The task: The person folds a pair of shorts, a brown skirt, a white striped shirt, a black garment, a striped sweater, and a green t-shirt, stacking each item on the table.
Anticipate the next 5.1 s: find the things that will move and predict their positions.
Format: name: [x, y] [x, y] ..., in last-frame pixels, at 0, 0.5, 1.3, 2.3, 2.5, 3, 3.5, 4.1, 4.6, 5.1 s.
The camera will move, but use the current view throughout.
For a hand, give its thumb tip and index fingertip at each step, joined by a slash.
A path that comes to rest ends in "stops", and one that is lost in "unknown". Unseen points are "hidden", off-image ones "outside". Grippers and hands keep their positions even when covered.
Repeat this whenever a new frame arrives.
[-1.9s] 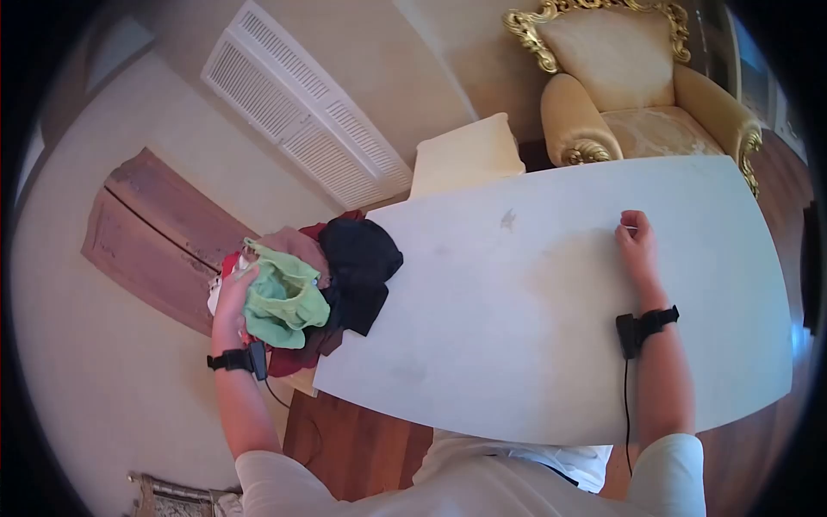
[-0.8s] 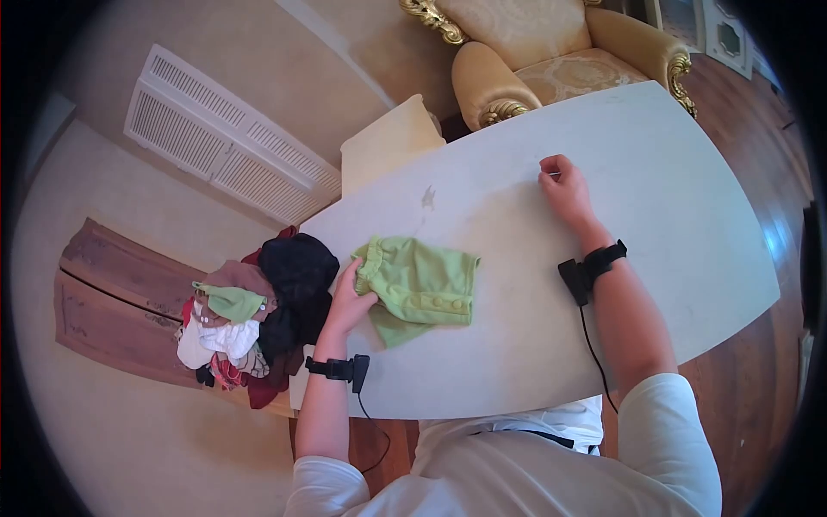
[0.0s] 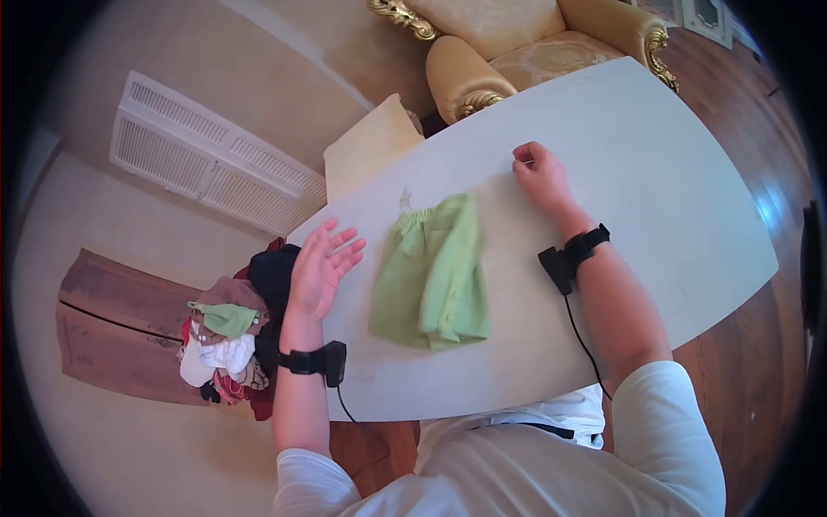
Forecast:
light green shorts: [432, 275] [443, 256] [428, 235] [418, 234] [422, 229] [415, 226] [401, 224] [408, 242] [410, 249] [432, 263]
left hand: [327, 229]/[342, 220] [478, 308]/[446, 258] [411, 266]/[384, 232] [413, 309]/[400, 300] [419, 291]/[409, 285] [415, 294]/[405, 273] [370, 263]/[369, 258] [386, 284]/[366, 252] [388, 285]/[372, 264] [400, 285]/[391, 266]
right hand: [519, 163]/[519, 155] [517, 163]/[518, 156] [500, 217]/[484, 189] [503, 195]/[506, 177] [502, 194]/[506, 177] [481, 204]/[486, 181] [476, 211]/[480, 189] [481, 219]/[465, 198] [473, 234]/[463, 224] [492, 210]/[475, 204]

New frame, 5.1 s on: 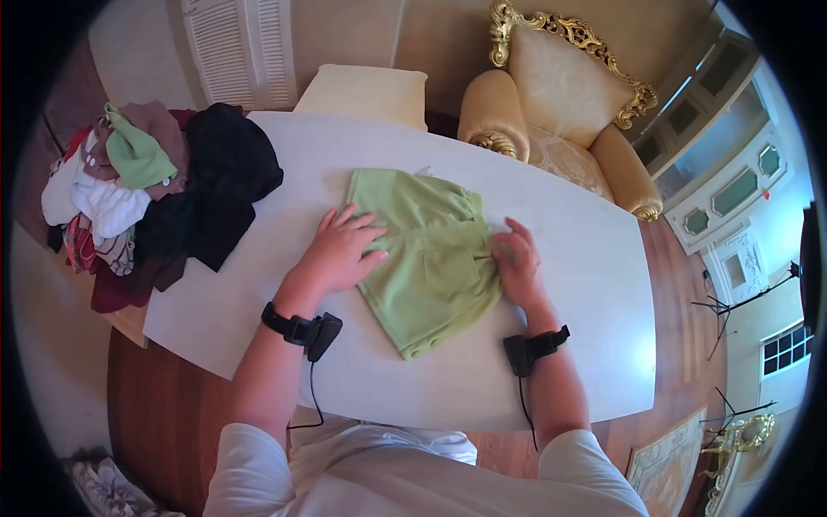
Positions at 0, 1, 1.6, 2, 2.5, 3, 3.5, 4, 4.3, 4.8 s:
left hand: [379, 257]/[378, 231] [336, 224]/[319, 223] [352, 222]/[337, 224] [362, 233]/[354, 220] [353, 221]/[349, 230] [353, 224]/[341, 237] [356, 229]/[349, 235] [357, 216]/[357, 213] [358, 209]/[365, 200] [345, 248]/[334, 215]
right hand: [504, 250]/[497, 236] [479, 268]/[484, 237] [493, 253]/[505, 225] [506, 248]/[518, 224] [511, 250]/[519, 225] [511, 254]/[515, 229] stops

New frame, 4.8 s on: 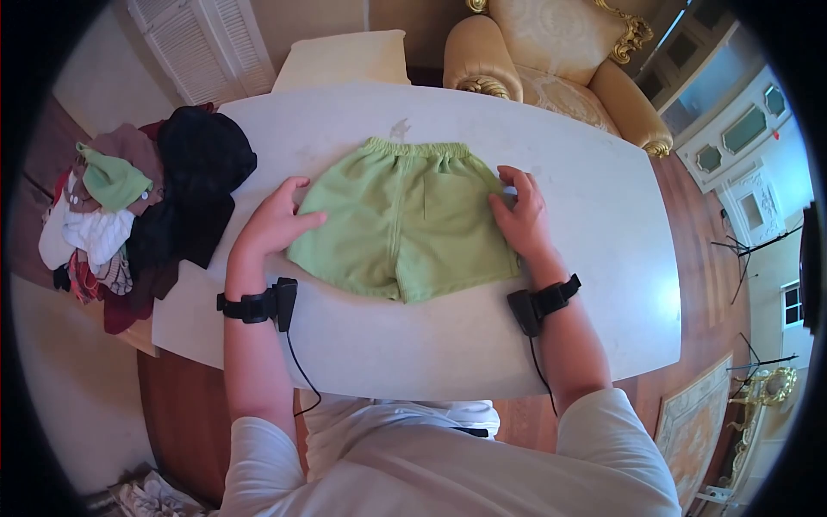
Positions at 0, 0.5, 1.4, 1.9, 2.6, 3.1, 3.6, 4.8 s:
light green shorts: [401, 222] [423, 218] [413, 213] [406, 222] [410, 215] [410, 220] [410, 221] [395, 216]
left hand: [321, 220]/[308, 187] [348, 193]/[353, 160] [370, 245]/[363, 216] [364, 215]/[360, 206] [386, 247]/[380, 232] [385, 230]/[381, 228] [384, 248]/[381, 218] [371, 231]/[361, 226]

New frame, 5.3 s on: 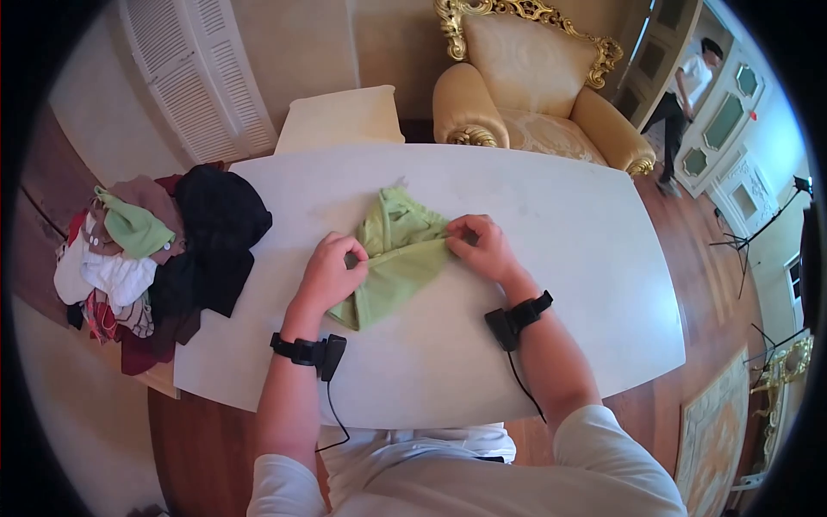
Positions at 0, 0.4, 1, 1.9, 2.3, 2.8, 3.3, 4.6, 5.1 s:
light green shorts: [398, 258] [406, 270] [412, 297] [413, 305] [416, 311] [400, 313] [406, 304] [414, 306] [407, 308]
left hand: [361, 266]/[357, 259] [375, 283]/[361, 282] [362, 256]/[360, 237] [360, 273]/[372, 227] [362, 272]/[366, 266] [371, 272]/[363, 256] [376, 278]/[369, 265] [420, 304]/[441, 281] [408, 281]/[418, 262]
right hand: [456, 241]/[453, 229] [472, 212]/[481, 205] [451, 228]/[446, 222] [445, 250]/[439, 208] [444, 255]/[434, 210] [422, 303]/[414, 277] [423, 365]/[403, 348] [411, 383]/[383, 362] [414, 384]/[391, 371]

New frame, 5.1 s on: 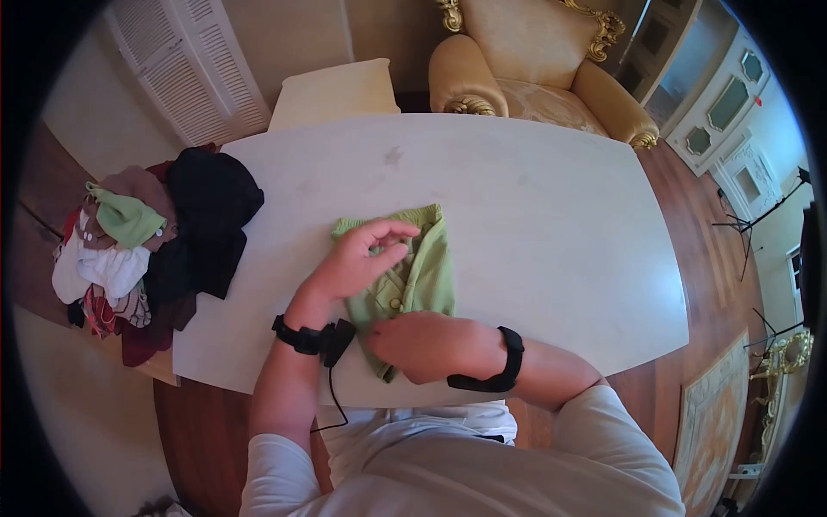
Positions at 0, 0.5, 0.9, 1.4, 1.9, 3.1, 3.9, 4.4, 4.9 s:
light green shorts: [403, 282] [397, 287] [402, 301] [402, 291] [405, 289] [413, 271] [417, 268] [410, 258] [415, 267]
left hand: [404, 254]/[414, 233] [405, 302]/[422, 296] [404, 290]/[407, 284] [391, 282]/[382, 284] [402, 294]/[388, 274] [400, 292]/[384, 276] [404, 266]/[409, 235] [380, 228]/[372, 216] [402, 268]/[398, 242]
right hand: [412, 362]/[388, 348] [426, 366]/[406, 359] [439, 299]/[430, 288] [428, 272]/[423, 268] [423, 267]/[415, 257] [388, 343]/[380, 333] [417, 250]/[406, 205] [432, 230]/[430, 198] [433, 257]/[420, 235]

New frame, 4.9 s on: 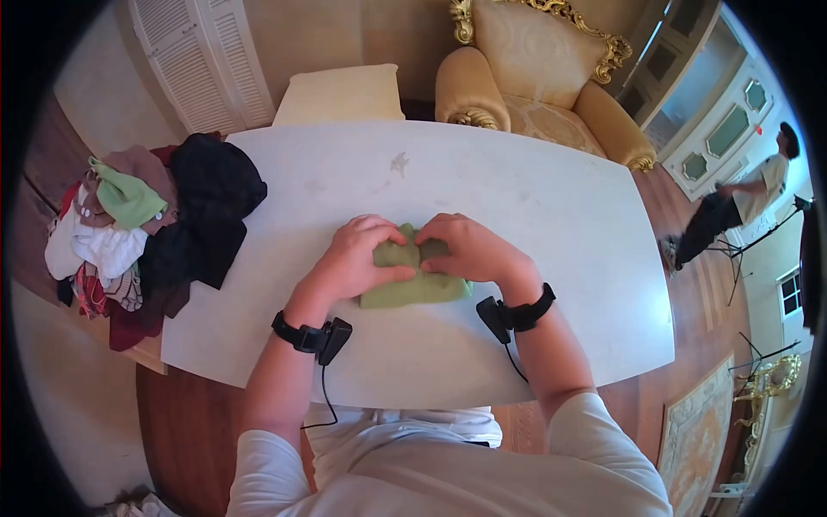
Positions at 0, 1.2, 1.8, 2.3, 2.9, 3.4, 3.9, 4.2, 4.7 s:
light green shorts: [415, 271] [410, 270] [403, 262] [399, 261] [391, 244] [436, 244] [430, 257] stops
left hand: [401, 272]/[399, 245] [389, 239]/[387, 226] [351, 204]/[344, 199] [344, 197]/[337, 194] [341, 194]/[331, 193] [337, 194]/[330, 194] [354, 205]/[351, 210] [382, 233]/[363, 223] [390, 245]/[378, 208]
right hand: [433, 262]/[421, 240] [434, 264]/[437, 257] [389, 306]/[371, 253] [384, 310]/[368, 251] [409, 282]/[378, 248] [459, 229]/[437, 210] [446, 266]/[431, 233] [462, 230]/[472, 208] [462, 225]/[472, 205]

